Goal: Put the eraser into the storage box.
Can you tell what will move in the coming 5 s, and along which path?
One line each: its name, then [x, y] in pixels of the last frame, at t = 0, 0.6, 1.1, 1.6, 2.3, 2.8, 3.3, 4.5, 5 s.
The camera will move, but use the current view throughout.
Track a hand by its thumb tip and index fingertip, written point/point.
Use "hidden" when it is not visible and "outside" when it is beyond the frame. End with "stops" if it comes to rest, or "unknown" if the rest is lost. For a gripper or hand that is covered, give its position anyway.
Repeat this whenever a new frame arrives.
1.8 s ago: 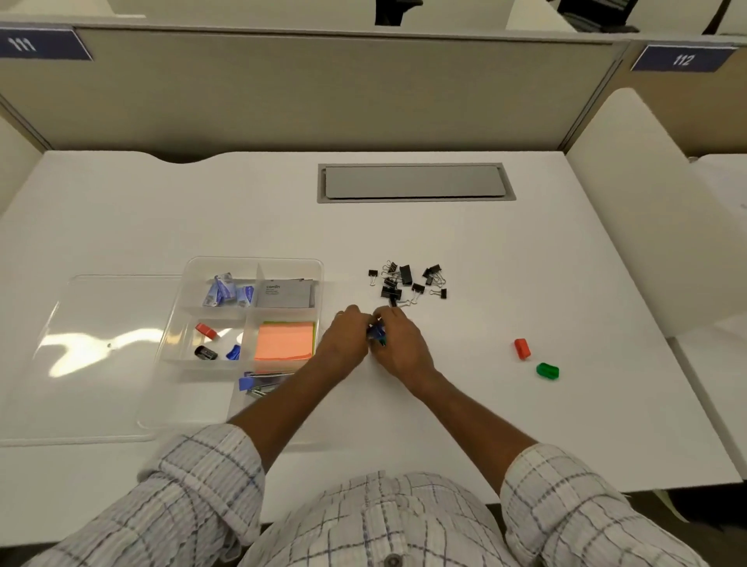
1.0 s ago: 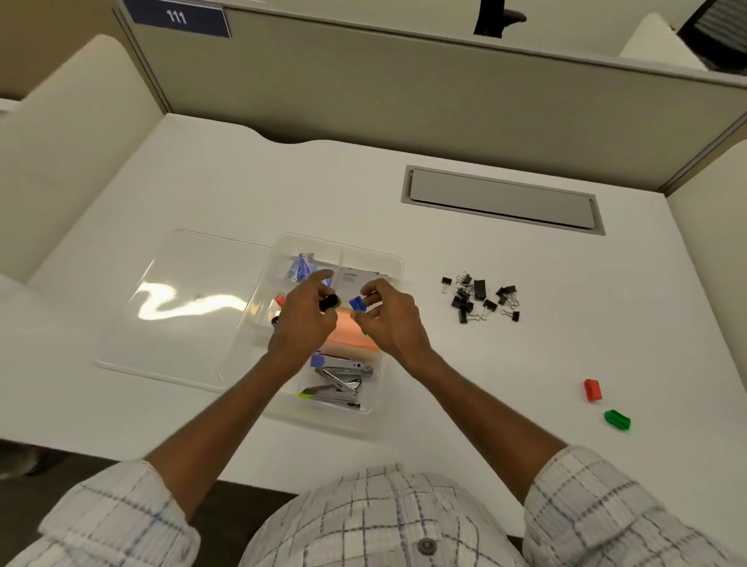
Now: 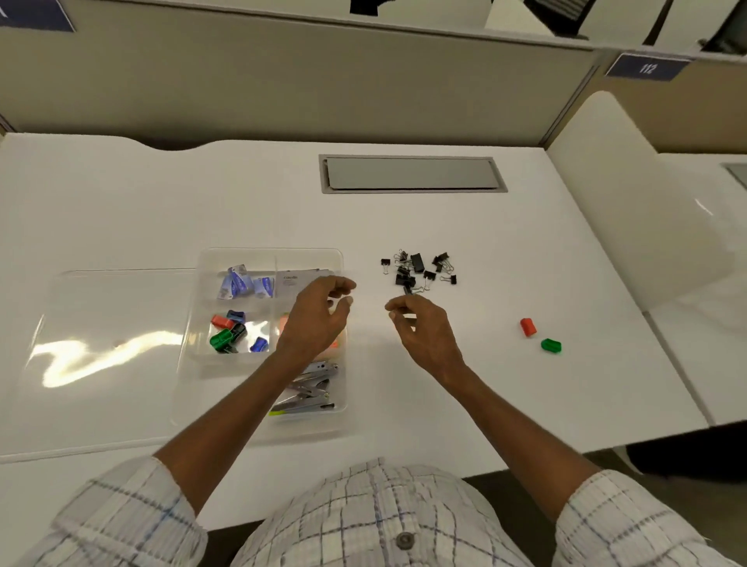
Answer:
red sharpener: [528, 326] [528, 326] [532, 326] [515, 334] [463, 320] [328, 304] [259, 307] hidden [251, 332]
green sharpener: [551, 345] [548, 354] [546, 362] [542, 350] [479, 330] [356, 310] [280, 309] hidden [263, 335]
left hand: [352, 299]/[357, 287] [478, 336]/[484, 325] [528, 335]/[547, 319] [518, 334]/[523, 322] [469, 323]/[470, 314] [326, 306]/[326, 290] [257, 312]/[260, 297] [263, 311]/[266, 295] [338, 306]/[343, 292]
right hand: [404, 315]/[397, 311] [538, 354]/[538, 340] [552, 366]/[545, 349] [546, 353]/[542, 336] [483, 337]/[478, 319] [354, 325]/[346, 296] [281, 320]/[275, 291] [281, 320]/[270, 292] [369, 317]/[363, 298]

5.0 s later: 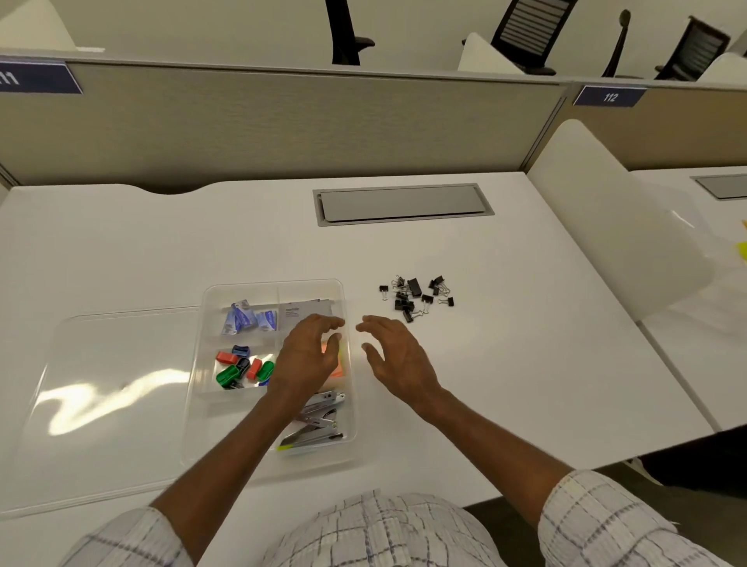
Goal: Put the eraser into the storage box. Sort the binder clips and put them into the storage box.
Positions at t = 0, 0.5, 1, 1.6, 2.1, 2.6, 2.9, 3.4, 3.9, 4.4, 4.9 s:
bunch of black binder clips: [400, 304] [400, 304] [399, 315] [397, 328] [407, 322] [393, 318] [397, 324] [387, 330] [278, 387] [231, 431] [231, 431]
bunch of black binder clips: [409, 312] [409, 312] [418, 323] [430, 336] [431, 323] [432, 311] [434, 314] [435, 324] [333, 378] hidden hidden
left hand: [341, 335]/[345, 321] [407, 320]/[411, 304] [405, 322]/[407, 301] [405, 326]/[401, 315] [415, 320]/[414, 306] [403, 302]/[405, 308] [400, 313]/[405, 307] [396, 326]/[395, 318] [284, 377]/[281, 367] [219, 418]/[220, 395] [287, 390]/[281, 365]
right hand: [372, 345]/[365, 326] [423, 343]/[421, 309] [435, 339]/[429, 337] [427, 332]/[420, 324] [450, 315]/[437, 307] [436, 314]/[431, 299] [436, 318]/[434, 305] [430, 317]/[428, 320] [316, 370]/[310, 375] [268, 409]/[244, 389] [343, 366]/[335, 361]

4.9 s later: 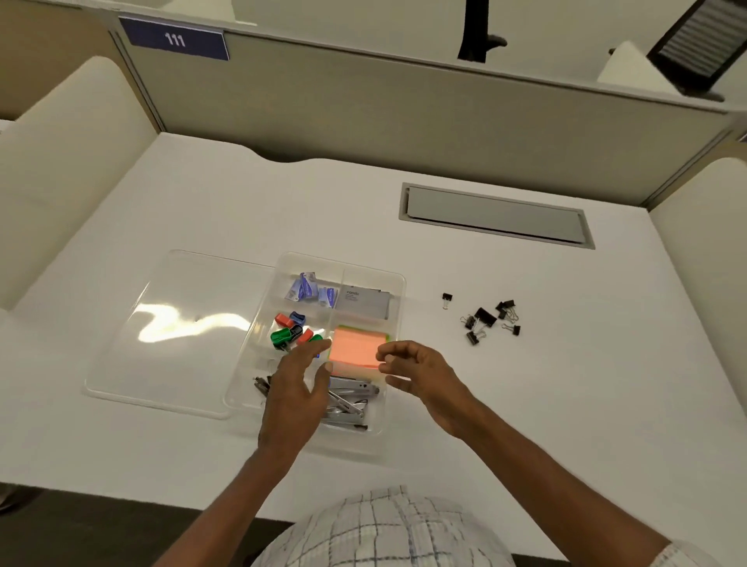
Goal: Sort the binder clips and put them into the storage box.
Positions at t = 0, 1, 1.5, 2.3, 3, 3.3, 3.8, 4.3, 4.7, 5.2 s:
bunch of small black binder clips: [470, 330] [475, 332] [466, 352] [459, 361] [466, 362] [471, 352] [415, 359] [315, 367] [303, 378] [304, 376]
left hand: [329, 367]/[329, 342] [477, 347]/[481, 323] [466, 350]/[468, 340] [468, 365]/[468, 359] [483, 363]/[476, 357] [477, 360]/[473, 340] [422, 363]/[425, 347] [300, 379]/[293, 349] [245, 387]/[257, 349] [261, 361]/[276, 343]
right hand: [386, 362]/[379, 354] [519, 350]/[513, 332] [503, 350]/[493, 340] [479, 365]/[472, 350] [485, 374]/[479, 365] [488, 356]/[480, 350] [429, 358]/[417, 350] [341, 362]/[327, 355] [320, 374]/[301, 357] [357, 357]/[343, 351]

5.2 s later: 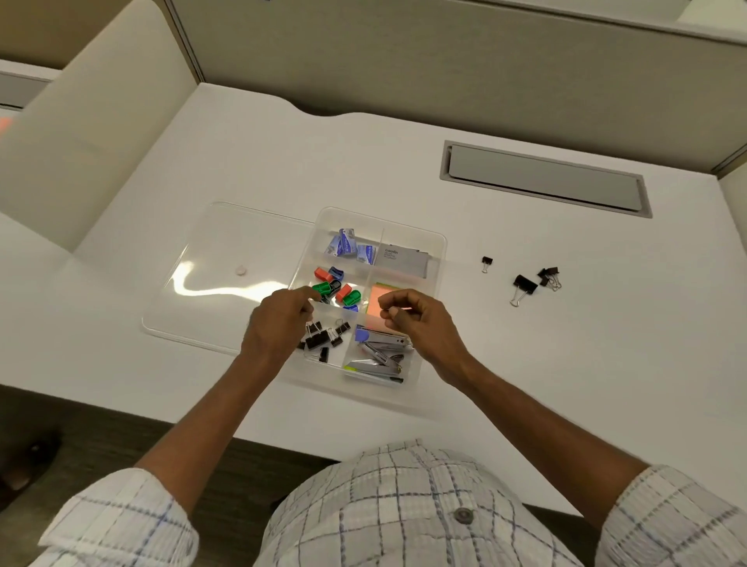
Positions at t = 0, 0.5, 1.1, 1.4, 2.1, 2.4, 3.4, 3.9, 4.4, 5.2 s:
large black binder clip: [525, 284] [525, 284] [517, 310] [507, 333] [498, 325] [497, 326] [489, 340] [447, 333] [325, 318] [329, 324]
tangled black binder clips: [549, 275] [549, 275] [549, 275] [549, 275] [542, 274] [526, 314] [537, 344] [503, 339] [354, 327] hidden
left hand: [303, 311]/[316, 294] [315, 324]/[328, 276] [445, 302]/[453, 286] [510, 333]/[503, 309] [499, 317]/[505, 313] [498, 317]/[506, 312] [500, 339]/[497, 329] [449, 327]/[448, 315] [323, 317]/[321, 299] [379, 323]/[389, 313]
right hand: [397, 311]/[384, 305] [491, 300]/[481, 290] [503, 332]/[517, 304] [508, 344]/[513, 329] [543, 298]/[537, 277] [543, 320]/[527, 311] [531, 345]/[541, 336] [499, 325]/[488, 334] [356, 298]/[349, 308] [493, 324]/[492, 308]

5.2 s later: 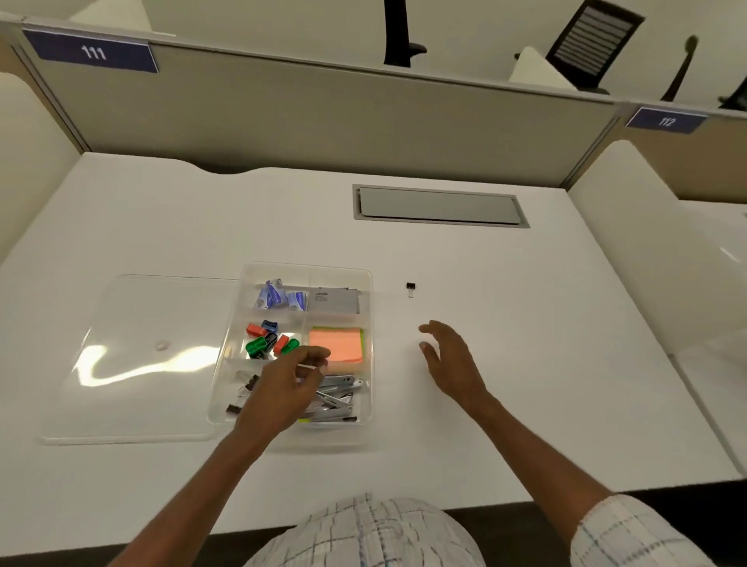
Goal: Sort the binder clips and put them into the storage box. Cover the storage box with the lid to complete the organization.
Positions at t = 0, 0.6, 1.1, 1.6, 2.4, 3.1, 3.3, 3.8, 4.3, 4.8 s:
small black binder clip: hidden hidden [502, 402] [484, 376] [292, 384] hidden hidden hidden hidden hidden
small black binder clip: [411, 286] [411, 286] hidden hidden [251, 383] hidden hidden hidden hidden hidden
clear plastic lid: [154, 353] [154, 353] [154, 353] [154, 353] [154, 353] [154, 353] [162, 355] [167, 319] [276, 330] [309, 332]
left hand: [323, 367]/[330, 355] [424, 320]/[426, 310] [414, 303]/[421, 296] [438, 352]/[445, 340] [263, 383]/[263, 359] [118, 412]/[86, 386] [92, 413]/[55, 394] [101, 359]/[83, 317] [251, 406]/[234, 348] [265, 394]/[243, 332]
right hand: [428, 343]/[424, 329] [467, 383]/[455, 375] [507, 402]/[499, 397] [488, 375]/[481, 375] [288, 383]/[282, 374] [159, 411]/[161, 370] [127, 420]/[134, 374] [111, 321]/[127, 304] [327, 339]/[334, 311] [371, 361]/[379, 339]

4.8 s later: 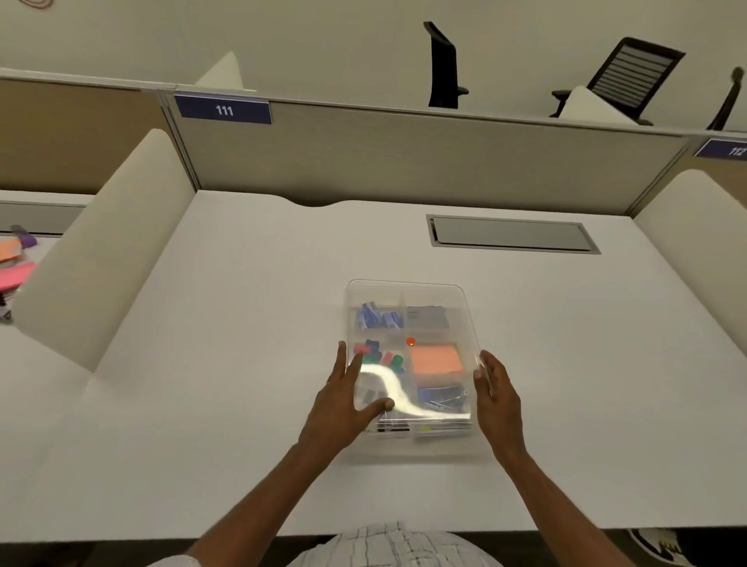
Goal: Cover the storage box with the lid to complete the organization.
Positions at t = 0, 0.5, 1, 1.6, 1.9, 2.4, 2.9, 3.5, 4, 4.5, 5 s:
clear plastic lid: [411, 348] [407, 354] [411, 355] [405, 364] [404, 370] [405, 377] [406, 365] [410, 364] [409, 367] [409, 367] [410, 360]
left hand: [396, 401]/[365, 345] [392, 410]/[356, 348] [399, 376]/[366, 330] [405, 314]/[380, 284] [405, 300]/[381, 285] [403, 296]/[383, 278] [411, 348]/[396, 311] [415, 390]/[408, 356] [401, 319]/[380, 289] [407, 319]/[385, 285] [398, 448]/[405, 396]
right hand: [480, 375]/[484, 356] [475, 384]/[479, 359] [472, 360]/[477, 339] [424, 316]/[453, 287] [422, 317]/[450, 287] [424, 304]/[452, 280] [427, 353]/[437, 329] [424, 390]/[436, 353] [419, 328]/[451, 291] [418, 334]/[445, 297] [432, 442]/[435, 398]

